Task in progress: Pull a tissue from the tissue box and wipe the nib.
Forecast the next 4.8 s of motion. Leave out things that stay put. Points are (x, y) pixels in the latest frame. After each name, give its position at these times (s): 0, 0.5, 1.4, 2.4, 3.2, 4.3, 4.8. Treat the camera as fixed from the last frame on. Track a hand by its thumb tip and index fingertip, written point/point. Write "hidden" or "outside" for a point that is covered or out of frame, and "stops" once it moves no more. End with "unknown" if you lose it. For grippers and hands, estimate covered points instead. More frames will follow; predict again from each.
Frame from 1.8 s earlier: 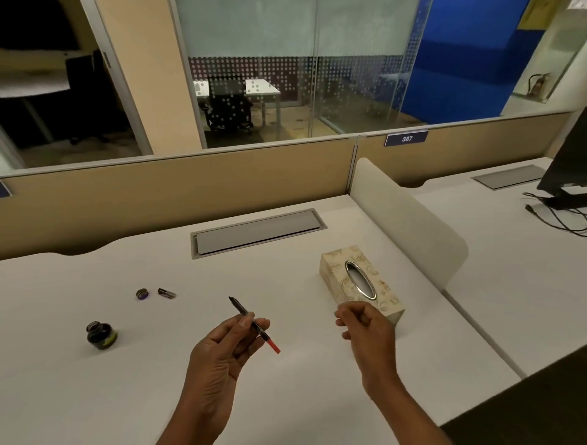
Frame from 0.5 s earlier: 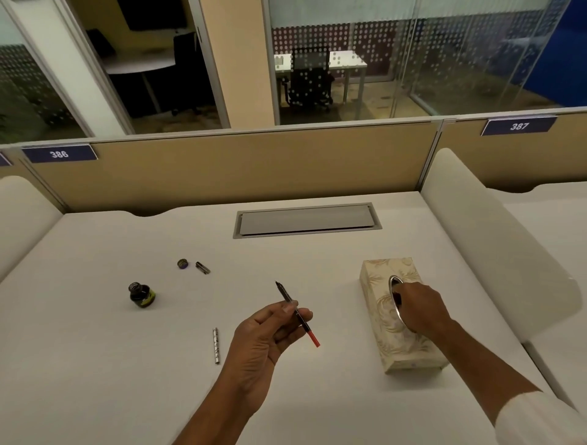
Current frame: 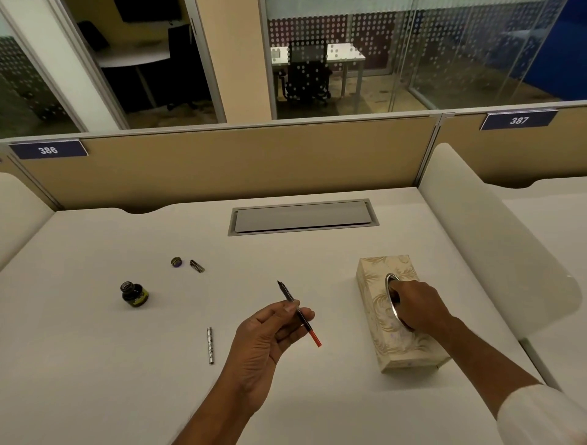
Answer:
black pen nib section with red-tipped converter: (299, 313) (306, 316) (308, 320) (312, 325) (315, 329) (264, 342) (231, 350)
white paper tissue: hidden hidden (394, 288) (396, 290) (402, 293) (285, 321) (259, 343)
left hand: (292, 309)/(302, 306) (299, 311)/(307, 308) (301, 315)/(310, 312) (306, 318)/(314, 316) (308, 324)/(317, 321) (261, 334)/(272, 330) (227, 340)/(241, 335)
right hand: (399, 297)/(398, 297) (398, 299)/(395, 295) (396, 298)/(397, 290) (395, 297)/(402, 289) (410, 292)/(408, 295) (308, 315)/(297, 316) (267, 316)/(252, 316)

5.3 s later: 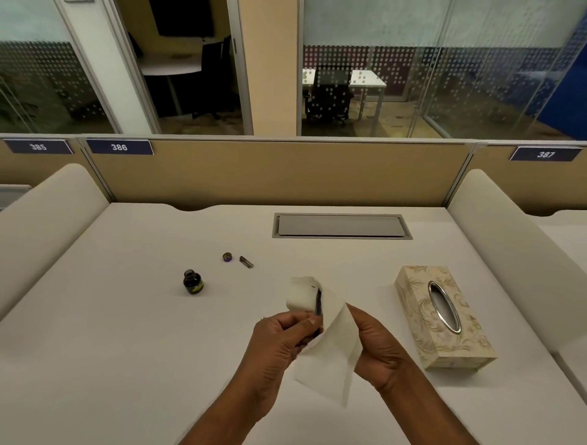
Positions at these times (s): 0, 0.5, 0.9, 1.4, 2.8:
black pen nib section with red-tipped converter: (317, 317) hidden hidden hidden (307, 358)
white paper tissue: (327, 339) (317, 350) (317, 362) (313, 359) (328, 373)
left hand: (317, 318)/(325, 317) (318, 321)/(325, 321) (326, 342)/(336, 342) (321, 335)/(327, 336) (315, 336)/(327, 334)
right hand: (328, 302)/(304, 303) (323, 303)/(310, 304) (330, 307)/(321, 306) (327, 307)/(317, 305) (328, 317)/(314, 308)

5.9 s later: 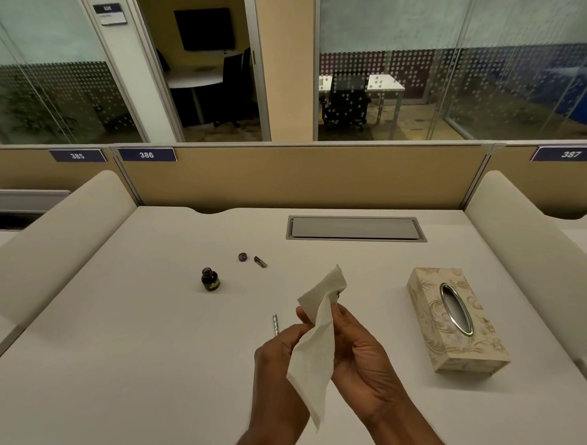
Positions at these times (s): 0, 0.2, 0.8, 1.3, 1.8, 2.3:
white paper tissue: hidden (307, 344) (308, 357) stops

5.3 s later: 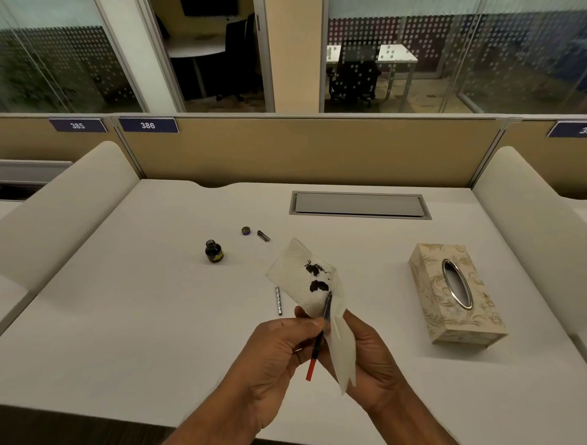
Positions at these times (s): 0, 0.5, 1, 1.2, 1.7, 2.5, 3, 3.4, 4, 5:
black pen nib section with red-tipped converter: (319, 337) (314, 342) (309, 348) (306, 352) (306, 349) (281, 335) (283, 334) (261, 321) (221, 321) (192, 319)
white paper tissue: (323, 298) (322, 305) (321, 312) (313, 312) (314, 309) (321, 313) (297, 310) (268, 299) (216, 305) (190, 289)

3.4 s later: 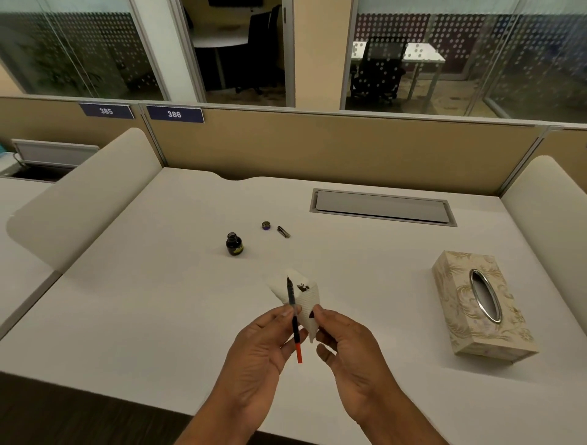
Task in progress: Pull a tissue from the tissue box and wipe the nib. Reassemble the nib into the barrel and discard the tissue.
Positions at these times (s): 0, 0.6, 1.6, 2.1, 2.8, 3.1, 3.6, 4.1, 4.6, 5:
black pen nib section with red-tipped converter: (294, 320) (251, 316) (221, 311) (219, 303) (227, 293) (223, 288) (235, 263) (252, 258) (273, 259) (267, 258)
silver pen barrel: (297, 299) (297, 299) (297, 299) (297, 299) (297, 294) (294, 290) (254, 309) (272, 306) (286, 287) (285, 285)
white paper tissue: (300, 298) (247, 299) (219, 282) (220, 279) (228, 279) (223, 273) (237, 250) (255, 245) (272, 245) (270, 245)
left hand: (292, 316)/(304, 309) (247, 311)/(255, 302) (214, 306)/(228, 300) (212, 298)/(226, 292) (222, 290)/(230, 286) (220, 285)/(227, 280) (232, 258)/(238, 251) (248, 254)/(256, 245) (270, 265)/(280, 257) (266, 261)/(276, 253)
right hand: (316, 310)/(307, 314) (278, 309)/(264, 323) (231, 296)/(229, 295) (229, 292)/(228, 292) (289, 294)/(296, 298) (291, 292)/(293, 297) (248, 308)/(249, 312) (265, 305)/(268, 310) (282, 284)/(279, 285) (280, 286)/(279, 285)

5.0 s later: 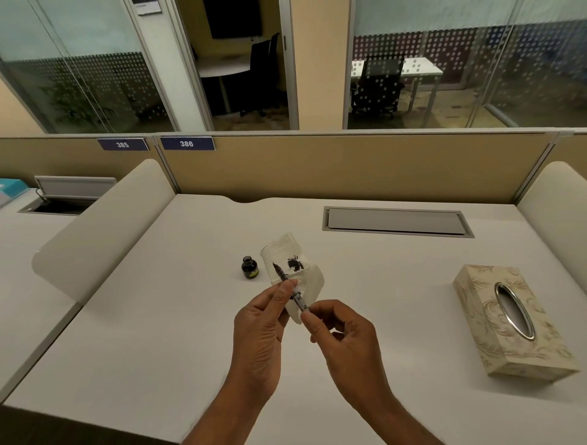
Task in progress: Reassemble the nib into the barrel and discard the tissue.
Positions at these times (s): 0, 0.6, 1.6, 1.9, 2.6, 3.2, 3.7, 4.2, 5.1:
black pen nib section with red-tipped converter: (290, 286) (290, 285) (289, 290) (287, 288) (285, 290) (285, 291) (287, 292) (287, 294) (301, 293)
white paper tissue: (293, 273) (290, 270) (289, 275) (289, 273) (285, 275) (286, 278) (288, 279) (287, 281) (260, 283)
left hand: (289, 289)/(299, 280) (289, 288)/(299, 279) (287, 294)/(296, 284) (288, 294)/(296, 283) (286, 295)/(295, 286) (288, 296)/(295, 287) (289, 296)/(296, 287) (288, 299)/(294, 292) (263, 299)/(264, 288)
right hand: (305, 315)/(305, 314) (308, 309)/(311, 306) (301, 305)/(308, 305) (302, 306)/(307, 311) (297, 311)/(302, 313) (303, 313)/(297, 326) (300, 316)/(304, 323) (302, 316)/(298, 329) (308, 309)/(308, 313)

